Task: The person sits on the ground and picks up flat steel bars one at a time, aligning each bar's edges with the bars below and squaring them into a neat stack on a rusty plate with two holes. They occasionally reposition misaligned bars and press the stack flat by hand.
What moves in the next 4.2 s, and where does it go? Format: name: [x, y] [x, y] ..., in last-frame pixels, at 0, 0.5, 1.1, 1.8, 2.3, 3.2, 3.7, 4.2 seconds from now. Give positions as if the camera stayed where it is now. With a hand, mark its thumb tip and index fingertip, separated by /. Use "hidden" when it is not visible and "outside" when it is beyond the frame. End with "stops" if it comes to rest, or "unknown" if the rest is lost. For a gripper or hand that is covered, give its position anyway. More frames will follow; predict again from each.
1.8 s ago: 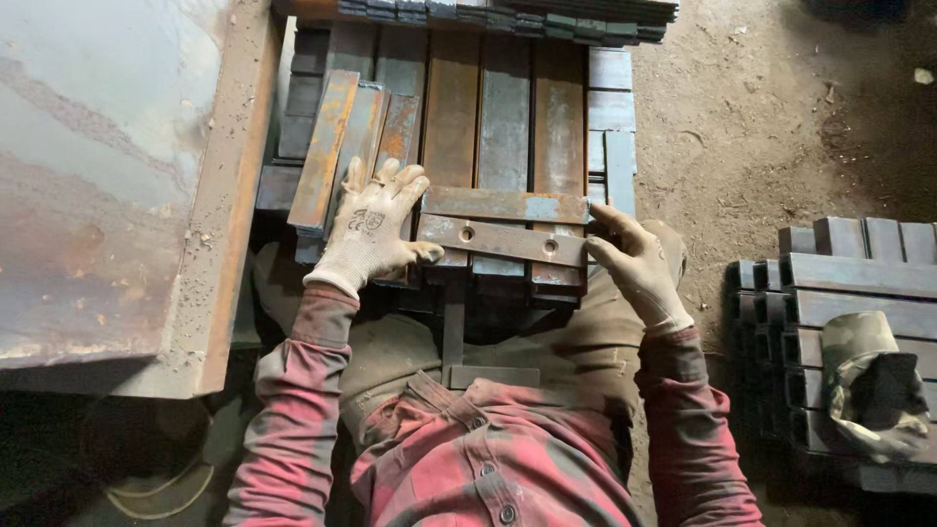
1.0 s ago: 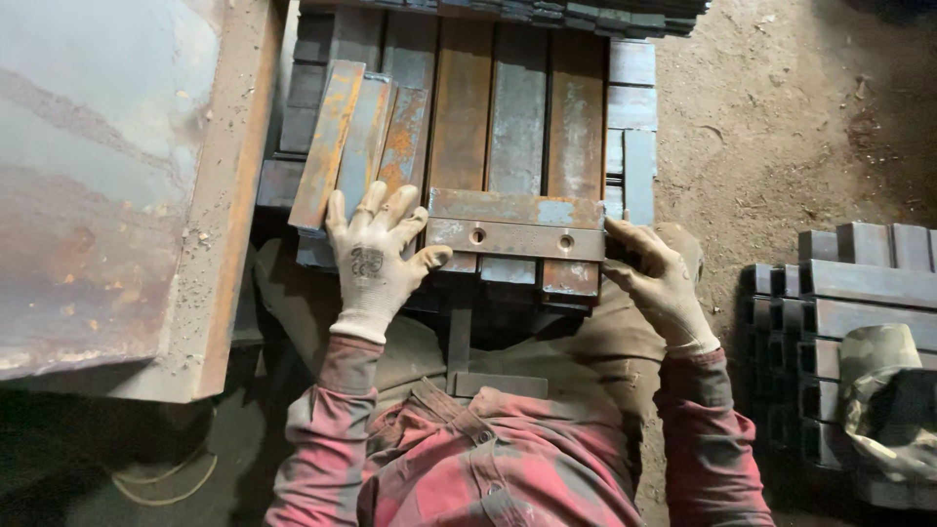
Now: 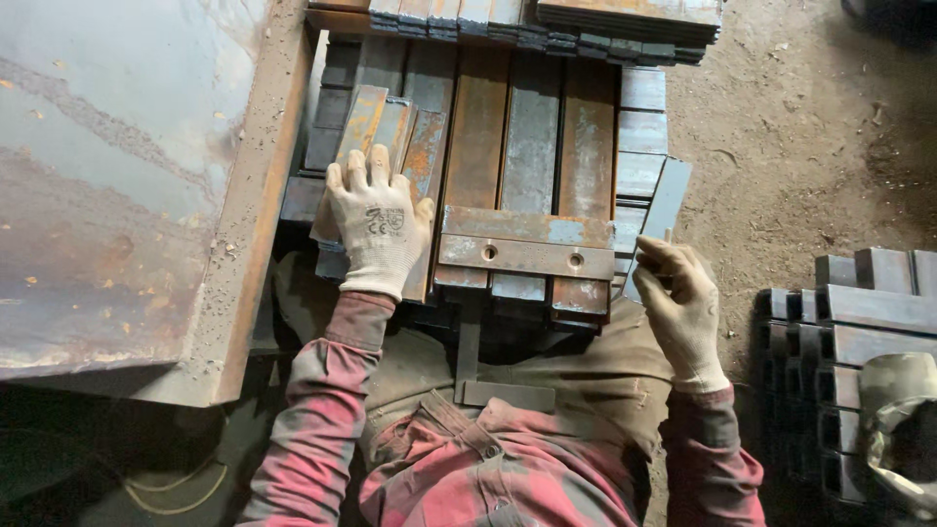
rust-speckled steel bar: [419, 176] [424, 158] [521, 173] [532, 214] [530, 201] [537, 210] stops
blue steel bar with orange streaks: [354, 143] [354, 143] [354, 143] [354, 143] [354, 143] [354, 143] [366, 169] [383, 141]
light blue steel strip: [657, 227] [706, 230] stops
thin white chalk stick: [666, 236] [701, 311] hidden hidden hidden hidden hidden [689, 326]
left hand: [428, 203]/[396, 180] [422, 178]/[418, 179] [491, 161]/[559, 132] [455, 142]/[466, 125] [455, 195]/[468, 190] [456, 224]/[478, 194] [389, 185]/[359, 160] [396, 131]/[399, 150]
right hand: [639, 274]/[642, 242] [672, 336]/[676, 309] [643, 274]/[605, 259] [632, 202]/[644, 181] [613, 201]/[608, 191] [632, 227]/[624, 221] [661, 262]/[653, 251] [670, 350]/[669, 335]

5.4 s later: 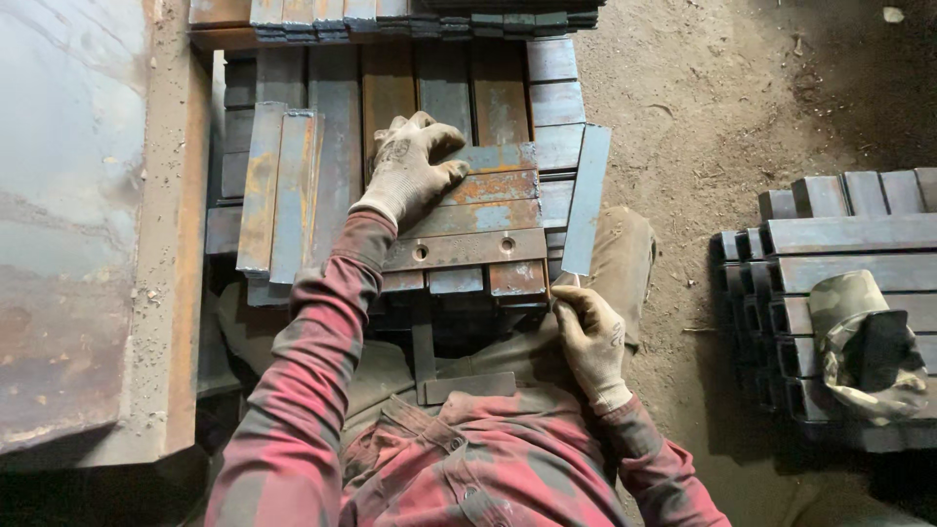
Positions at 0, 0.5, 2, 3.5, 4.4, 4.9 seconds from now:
rust-speckled steel bar: [468, 189] [468, 189] [446, 187] [390, 192] stops
blue steel bar with orange streaks: [471, 160] [455, 166] [421, 158] [389, 163] stops
left hand: [464, 169]/[458, 148] [448, 163]/[444, 150] [334, 200]/[330, 155] [344, 184]/[312, 138] [325, 202]/[301, 157] [325, 215]/[307, 161]
right hand: [559, 304]/[557, 289] [559, 311]/[557, 296] [518, 169]/[509, 157] [499, 168]/[489, 160] [493, 163]/[489, 164] [485, 152]/[482, 146]

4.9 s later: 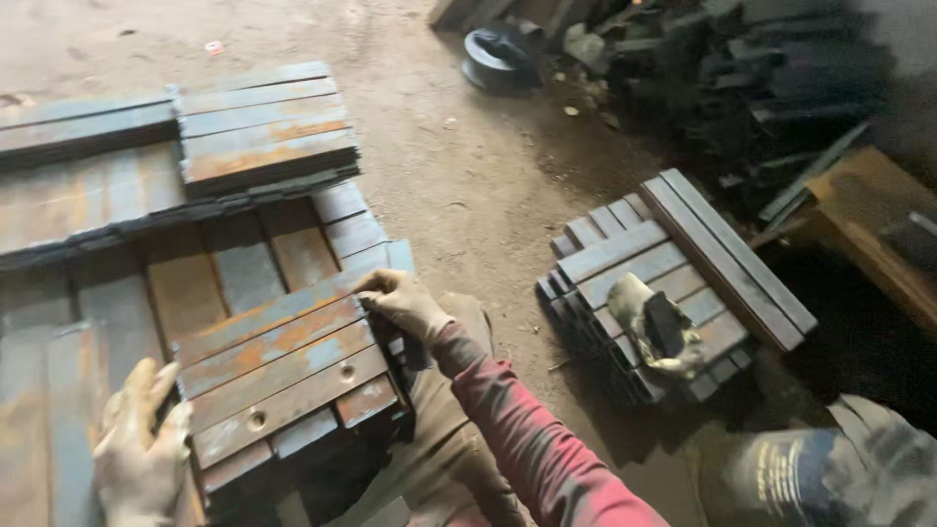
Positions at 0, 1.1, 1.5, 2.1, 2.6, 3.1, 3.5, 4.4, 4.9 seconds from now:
grey-blue steel bar with faint rust: [22, 432] outside [38, 416] [53, 329] [237, 282] [250, 278] [260, 290] [230, 309] [230, 309]
thin white chalk stick: hidden [443, 301] [444, 356] [447, 357] [445, 355] [442, 351] [440, 352] [320, 478] [321, 493]
left hand: [185, 403]/[150, 357] [101, 410]/[41, 397] [55, 427]/[9, 432] [93, 347]/[72, 336] [255, 263]/[257, 257] [252, 282]/[233, 261] [257, 296]/[239, 276] [301, 510]/[281, 522] [291, 514]/outside
right hand: [336, 285]/[331, 282] [428, 310]/[430, 306] [434, 379]/[432, 367] [435, 380]/[432, 368] [436, 379]/[432, 367] [433, 376]/[428, 363] [430, 376]/[426, 364] [330, 526]/[314, 508] outside/[325, 516]

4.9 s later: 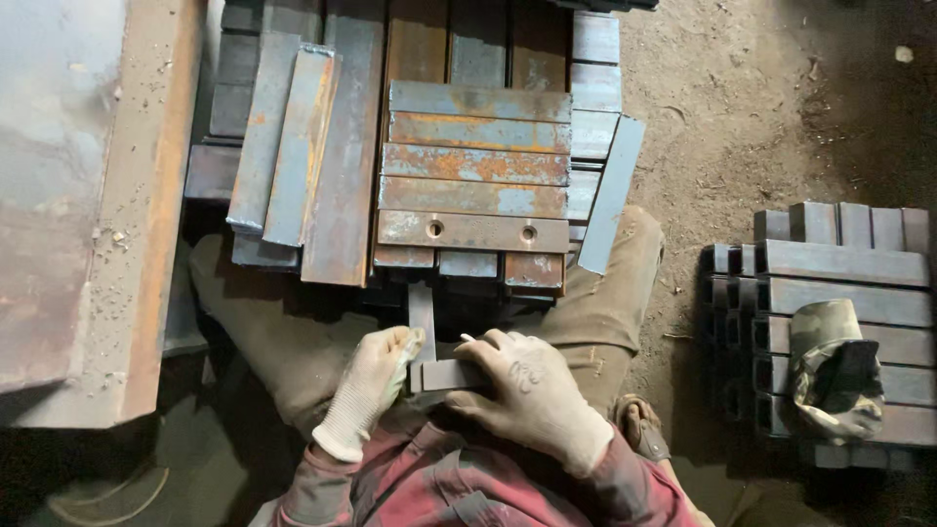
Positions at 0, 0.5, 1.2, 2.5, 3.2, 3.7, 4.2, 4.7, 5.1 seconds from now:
steel try square: [425, 370] [430, 447] [598, 241] [637, 339] [613, 349] [545, 284] [539, 277] [545, 267] [541, 266]
thin white chalk stick: [468, 338] hidden hidden hidden [587, 302] [591, 263] [579, 269] [582, 258] [577, 261]
left hand: [423, 332]/[412, 358] [397, 398]/[387, 413] [404, 269]/[360, 205] [481, 258]/[460, 207] [526, 367]/[538, 317] [469, 301]/[485, 261] [454, 291]/[474, 252] [464, 284]/[477, 245] [467, 282]/[479, 247]
right hand: [456, 405]/[464, 360] [460, 468]/[458, 432] [588, 250]/[590, 278] [611, 317]/[607, 304] [640, 350]/[577, 326] [530, 290]/[568, 261] [552, 297]/[560, 274] [557, 287]/[567, 255] [556, 293]/[563, 250]

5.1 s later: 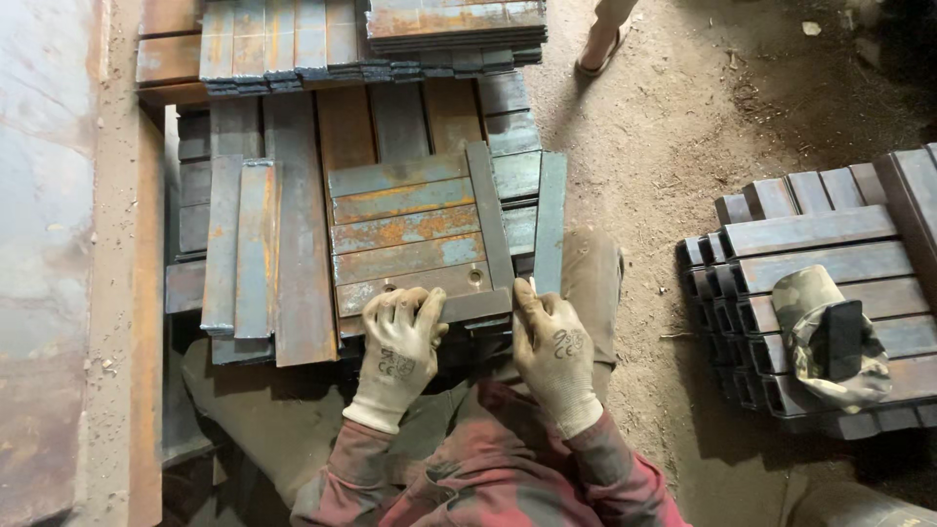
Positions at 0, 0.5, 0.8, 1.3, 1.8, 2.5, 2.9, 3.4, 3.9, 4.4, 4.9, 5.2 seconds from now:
steel try square: [502, 296] [503, 293] [501, 291] [508, 292] [503, 293] [505, 294] [507, 292] [505, 267] [488, 234] [486, 240] [497, 285] [496, 299]
light blue steel strip: [549, 224] [549, 224] [549, 224] [555, 224] [562, 205] [551, 195] [551, 195] [551, 195] [546, 190] [545, 202] [725, 253] [715, 289]
thin white chalk stick: [531, 284] [530, 283] [528, 281] hidden hidden [644, 288] hidden hidden hidden hidden hidden hidden
left hand: [439, 325]/[440, 291] [455, 325]/[452, 285] [461, 327]/[486, 285] [457, 324]/[490, 288] [450, 332]/[477, 285] [480, 332]/[482, 286] [520, 265]/[506, 207] [526, 223]/[505, 170] [518, 214]/[501, 192] [519, 220]/[498, 189] [512, 224]/[490, 186] [454, 250]/[443, 227]
right hand: [520, 317]/[516, 277] [513, 314]/[520, 277] [516, 314]/[516, 280] [552, 279]/[559, 265] [544, 256]/[542, 245] [650, 275]/[656, 259] [659, 252]/[638, 262] [560, 197]/[563, 213] [537, 185]/[558, 199] [528, 204]/[547, 213] [690, 258]/[671, 257] [677, 308]/[660, 310]

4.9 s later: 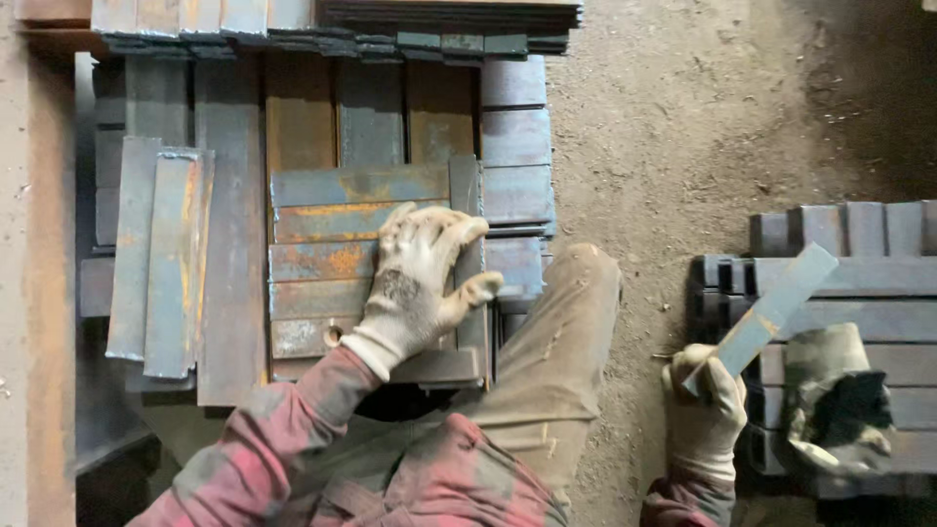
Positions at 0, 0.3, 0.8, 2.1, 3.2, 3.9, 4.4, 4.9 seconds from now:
steel try square: [470, 359] [460, 396] [458, 380] stops
light blue steel strip: [761, 319] [739, 368] [570, 365] [529, 386] [523, 349] [519, 335] stops
left hand: [500, 286]/[480, 228] [414, 326]/[401, 298] [363, 402]/[386, 362] [394, 398]/[391, 374] [372, 406]/[424, 362] [375, 402]/[419, 356] [377, 400]/[407, 364] [377, 401]/[407, 363]
right hand: [720, 351]/[696, 340] [689, 426]/[667, 420] [548, 437]/[512, 423] [503, 467]/[475, 461] [504, 435]/[471, 434] [493, 411]/[467, 419] stops

